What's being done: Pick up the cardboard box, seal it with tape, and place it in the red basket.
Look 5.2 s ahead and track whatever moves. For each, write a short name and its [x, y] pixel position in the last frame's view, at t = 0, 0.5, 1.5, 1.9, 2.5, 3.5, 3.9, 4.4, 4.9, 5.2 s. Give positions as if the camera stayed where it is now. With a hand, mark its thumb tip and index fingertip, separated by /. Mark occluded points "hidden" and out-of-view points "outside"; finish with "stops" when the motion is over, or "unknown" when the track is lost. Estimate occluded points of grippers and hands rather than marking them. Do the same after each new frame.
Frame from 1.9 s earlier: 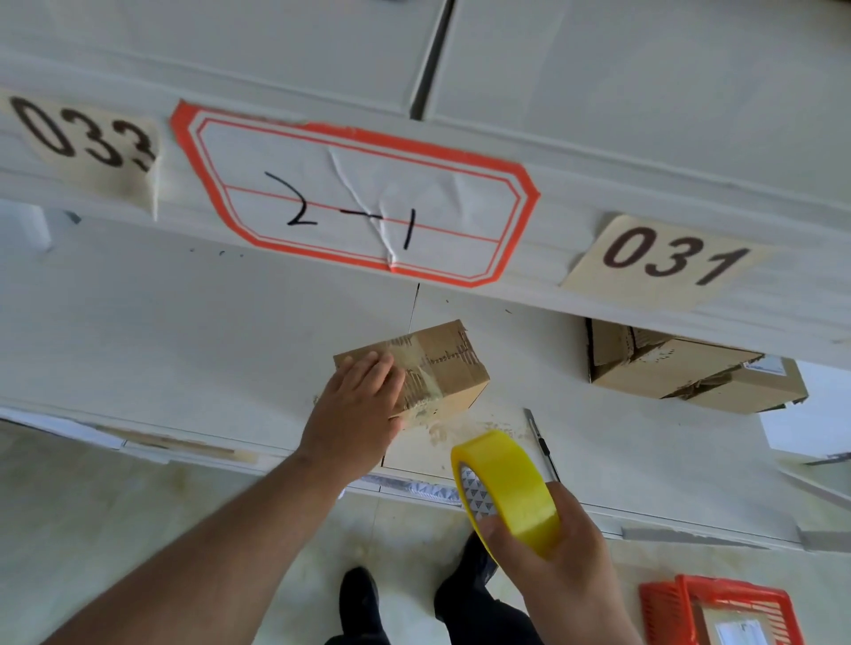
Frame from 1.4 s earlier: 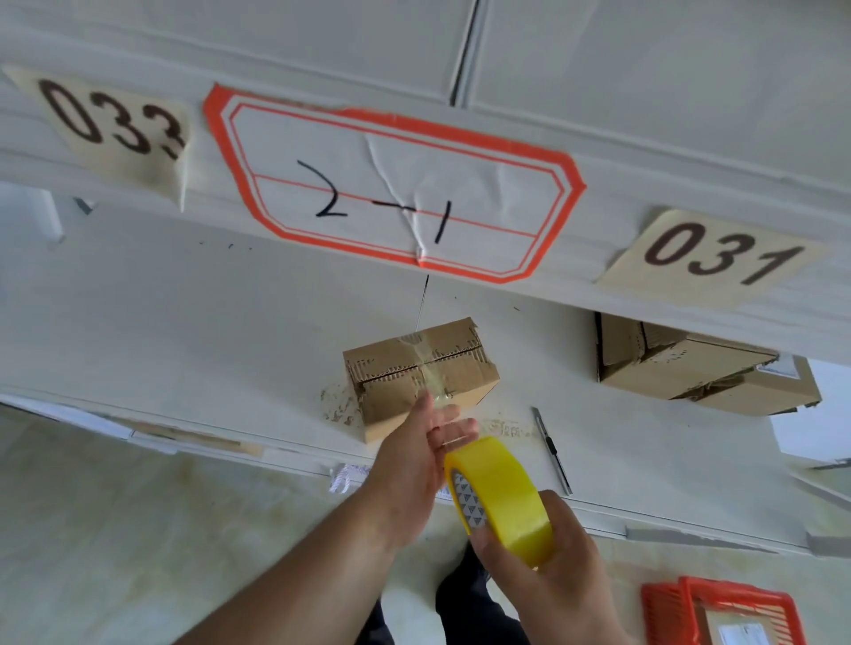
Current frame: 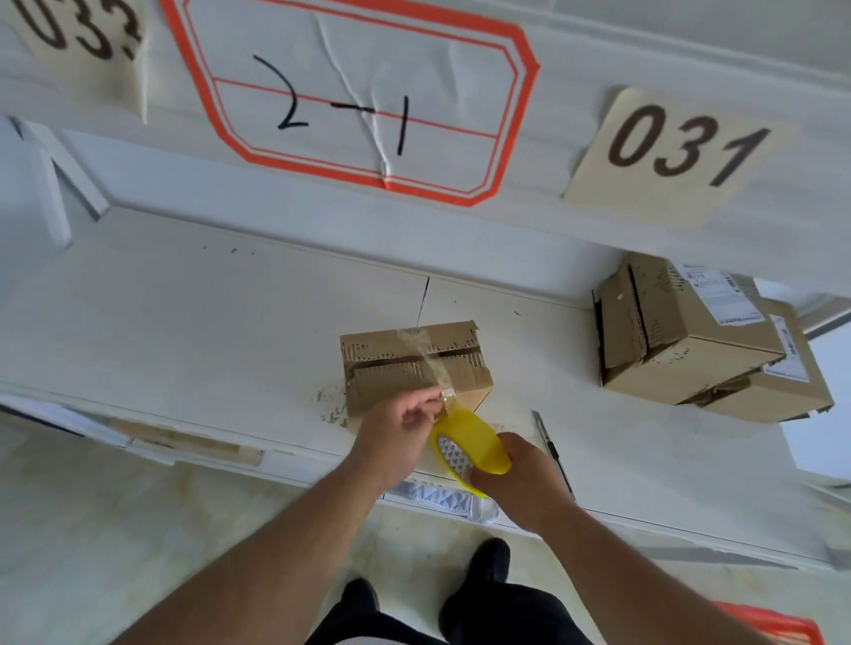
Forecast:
small cardboard box: [415, 374] [411, 375] [411, 359] [411, 359] [419, 361] [421, 415] [428, 414] [428, 402] stops
yellow tape roll: [469, 450] [459, 469] [469, 462] [461, 464] [460, 455] [472, 416] [474, 417] [494, 427] stops
slim silver utility knife: [553, 455] [553, 455] [553, 455] [553, 455] [553, 455] hidden hidden hidden [555, 415] [496, 356]
left hand: [432, 409]/[442, 385] [396, 407]/[380, 319] [442, 392]/[457, 391] [454, 402]/[455, 414] [415, 399]/[418, 308] [406, 389]/[405, 377] [415, 377]/[420, 398] [503, 378]/[483, 400] [497, 378]/[438, 396] [497, 382]/[465, 383]
right hand: [471, 470]/[484, 455] [457, 492]/[476, 475] [455, 475]/[480, 464] [442, 490]/[471, 476] [449, 477]/[471, 463] [461, 415]/[480, 381] [462, 418]/[482, 386] [511, 407]/[484, 400] [550, 427]/[559, 431] [495, 357]/[484, 363]

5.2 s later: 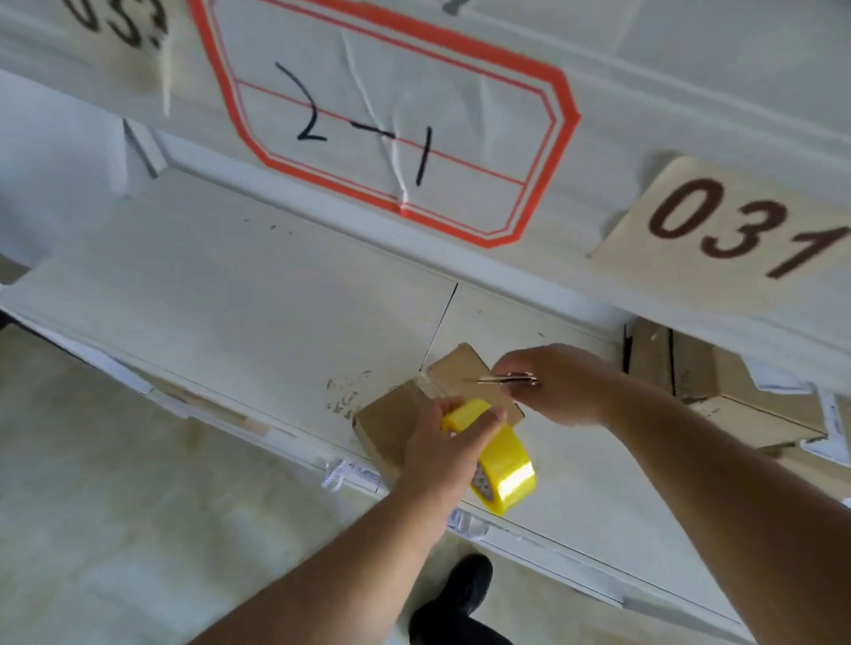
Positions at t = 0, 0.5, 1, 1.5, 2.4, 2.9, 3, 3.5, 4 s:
small cardboard box: [433, 411] [433, 411] [433, 411] [433, 411] [428, 419] [435, 424] [440, 426] [446, 414] [455, 423]
yellow tape roll: [489, 455] [483, 453] [491, 467] [489, 452] [487, 477] [485, 479] [487, 483] [478, 471] [478, 465]
slim silver utility knife: [511, 379] [470, 392] [519, 430] [557, 459] [561, 486] stops
left hand: [506, 407]/[473, 401] [493, 408]/[466, 401] [507, 429]/[484, 408] [513, 438]/[475, 401] [505, 484]/[482, 422] [505, 483]/[483, 426] [506, 486]/[486, 429] [489, 465]/[473, 419] [489, 458]/[474, 418]
right hand: [509, 380]/[497, 383] [467, 375]/[464, 382] [481, 400]/[475, 406] [569, 475]/[565, 494] [430, 405]/[439, 356] [452, 411]/[443, 383] [454, 417]/[447, 391] [478, 403]/[455, 398] [497, 412]/[469, 427]

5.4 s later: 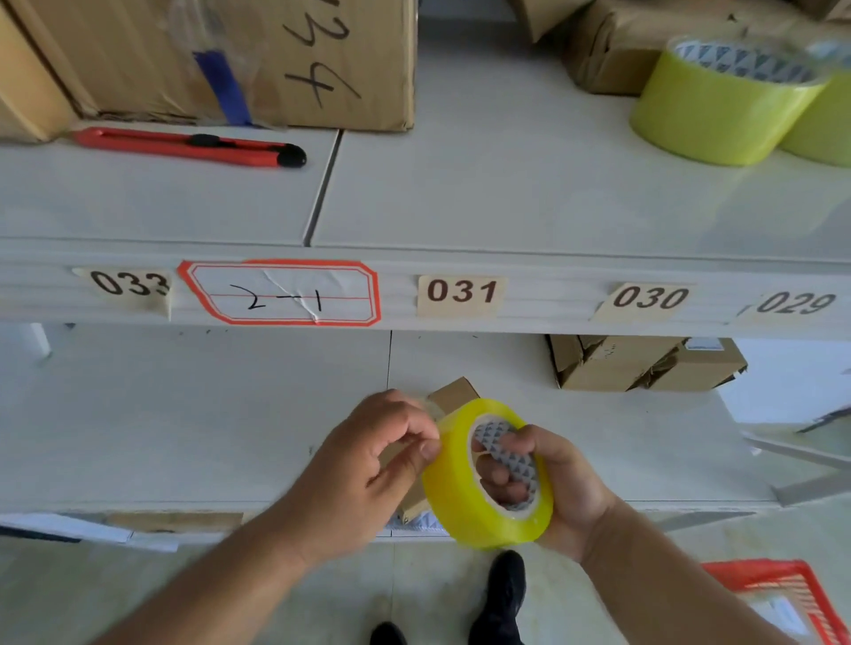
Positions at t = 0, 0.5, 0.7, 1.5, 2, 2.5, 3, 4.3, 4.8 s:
yellow tape roll: [487, 473] [438, 484] [438, 476] [410, 470] [402, 473] [327, 457] [259, 435] stops
left hand: [432, 438]/[433, 442] [415, 428]/[408, 434] [406, 438]/[406, 442] [410, 430]/[424, 419] [387, 436]/[389, 447] [291, 431]/[347, 463] [296, 473]/[275, 465] [414, 408]/[421, 378] [430, 423]/[420, 391]
right hand: [498, 448]/[472, 455] [426, 434]/[429, 427] [422, 439]/[415, 419] [429, 423]/[397, 430] [414, 447]/[413, 398] [341, 445]/[342, 410] [465, 454]/[492, 419] [436, 411]/[430, 422] [434, 429]/[432, 399]

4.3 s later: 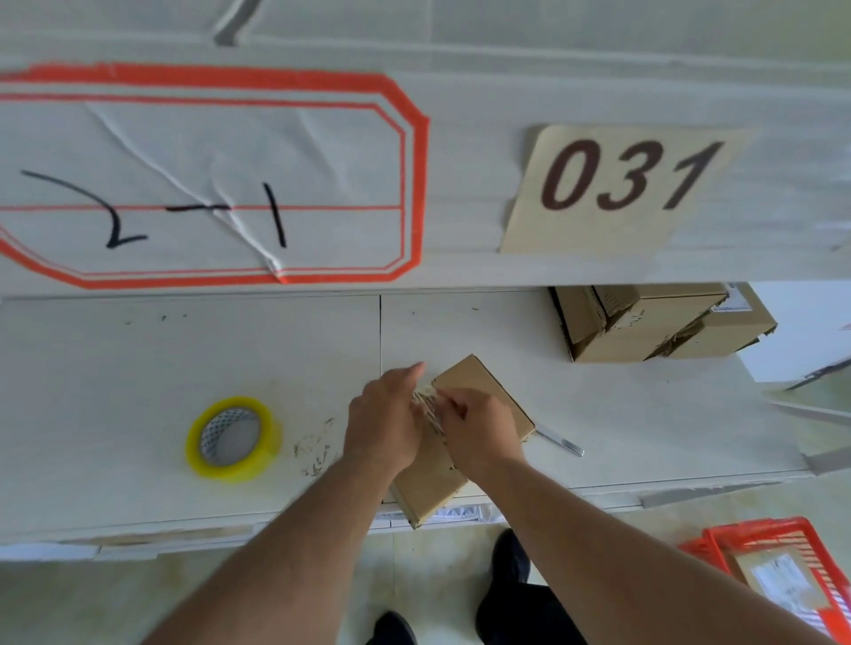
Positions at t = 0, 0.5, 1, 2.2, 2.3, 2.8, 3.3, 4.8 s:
small cardboard box: [452, 436] [451, 444] [453, 454] [460, 455] [459, 454] [464, 446] stops
left hand: [415, 396]/[421, 360] [436, 413]/[420, 375] [443, 419]/[424, 399] [416, 407]/[417, 411] [415, 406]/[415, 402] [427, 411]/[417, 417] [429, 415]/[421, 426] [409, 447]/[438, 449]
right hand: [442, 398]/[436, 411] [442, 420]/[437, 384] [469, 400]/[483, 370] [471, 460]/[465, 425] [519, 453]/[532, 437] [453, 452]/[467, 398] [489, 459]/[518, 417] [456, 515]/[451, 474]

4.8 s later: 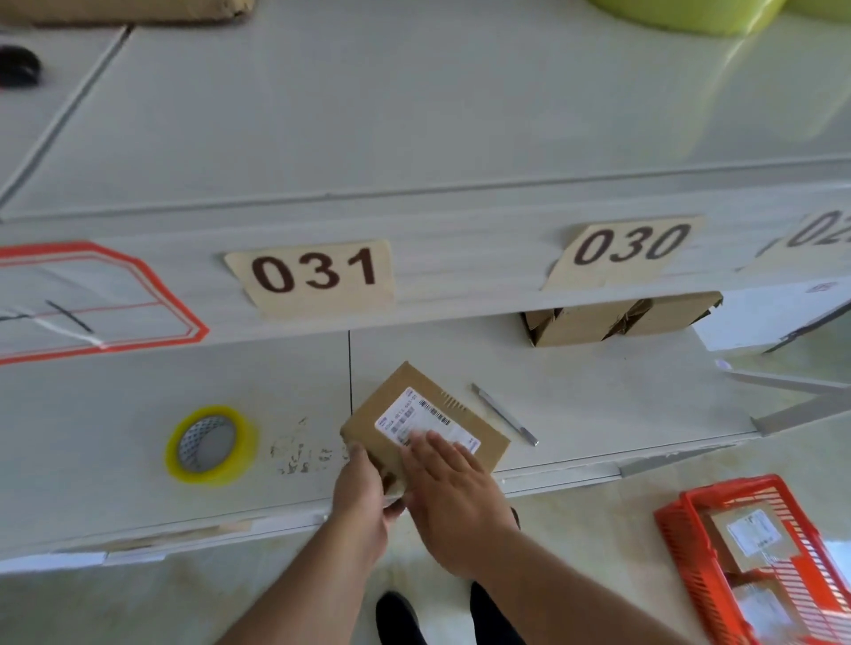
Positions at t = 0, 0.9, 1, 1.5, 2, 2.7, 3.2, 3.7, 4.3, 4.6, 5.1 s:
small cardboard box: [424, 432] [422, 431] [420, 431] [423, 414] [421, 424] [416, 436] [415, 437] [431, 414] [422, 424] stops
yellow tape roll: [210, 444] [210, 444] [210, 444] [210, 444] [210, 444] [210, 444] [210, 444] [210, 444] [210, 444] [205, 445] [258, 432]
left hand: [370, 441]/[399, 441] [394, 432]/[400, 430] [394, 433]/[396, 433] [382, 443]/[397, 438] [380, 407]/[366, 403] [368, 424]/[392, 432] [359, 404]/[375, 426] [416, 447]/[385, 371] [374, 438]/[356, 372] [208, 492]/[218, 455] [260, 440]/[269, 428]
right hand: [414, 500]/[412, 462] [423, 425]/[432, 383] [426, 409]/[441, 372] [427, 465]/[423, 423] [386, 487]/[398, 429] [432, 413]/[427, 412] [424, 459]/[422, 425] [427, 449]/[434, 456] [484, 409]/[486, 397] [504, 401]/[506, 389] [403, 434]/[393, 433]

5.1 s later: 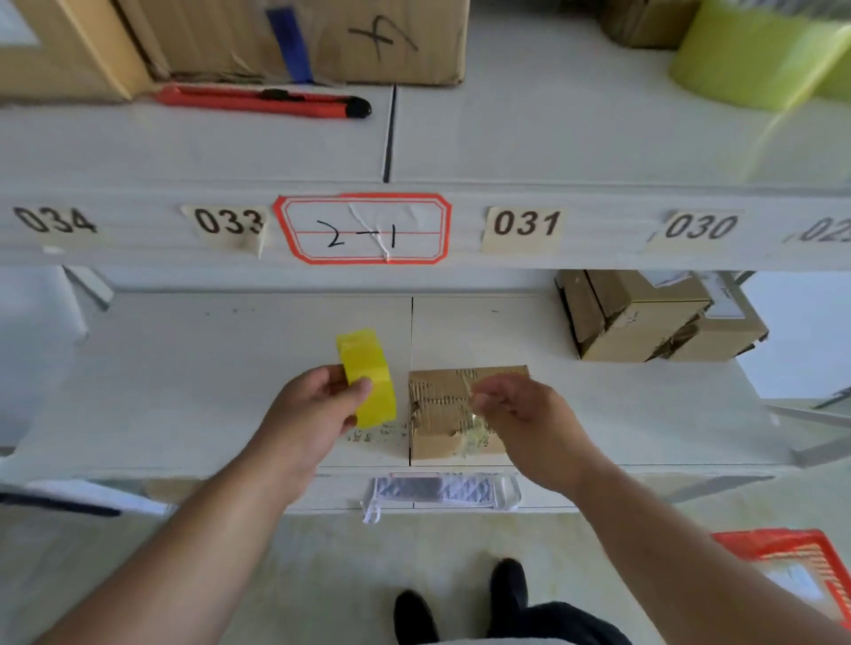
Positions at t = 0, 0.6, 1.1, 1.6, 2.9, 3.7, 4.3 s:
yellow tape roll: [367, 379] [548, 396] [574, 413] [576, 398] [592, 376] [582, 387] [581, 390]
left hand: [370, 384]/[376, 376] [530, 406]/[516, 347] [511, 386]/[510, 394] [475, 395]/[486, 400] [381, 394]/[395, 396] [390, 407]/[405, 408] [519, 426]/[482, 352]
right hand: [481, 396]/[471, 396] [526, 436]/[540, 437] [566, 447]/[582, 440] [527, 397]/[572, 397] [531, 372]/[583, 370] [524, 385]/[576, 387] [526, 388]/[577, 388]

